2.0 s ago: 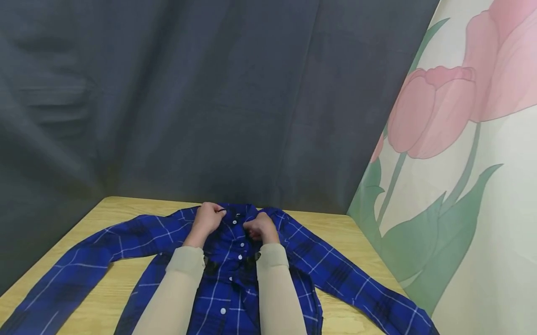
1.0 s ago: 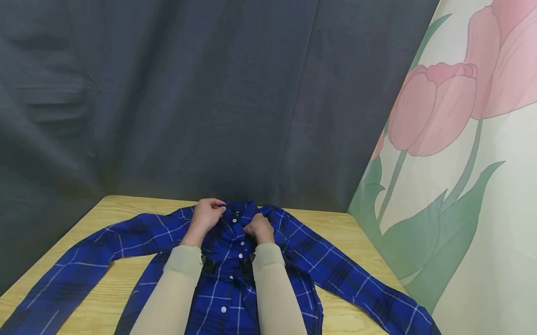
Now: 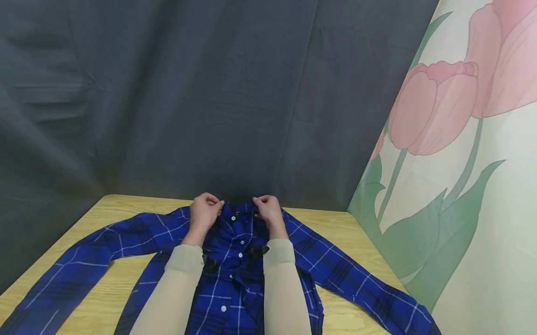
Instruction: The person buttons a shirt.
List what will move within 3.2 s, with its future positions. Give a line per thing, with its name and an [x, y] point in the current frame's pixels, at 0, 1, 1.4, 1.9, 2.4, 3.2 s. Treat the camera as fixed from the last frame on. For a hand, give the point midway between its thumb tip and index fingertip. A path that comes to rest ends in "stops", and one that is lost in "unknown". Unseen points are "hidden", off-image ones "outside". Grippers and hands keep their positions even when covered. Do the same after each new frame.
left hand: [227, 202] [235, 203] [236, 203] [235, 203] [235, 201] [238, 198]
right hand: [260, 202] [241, 211] [241, 205] [238, 203] stops

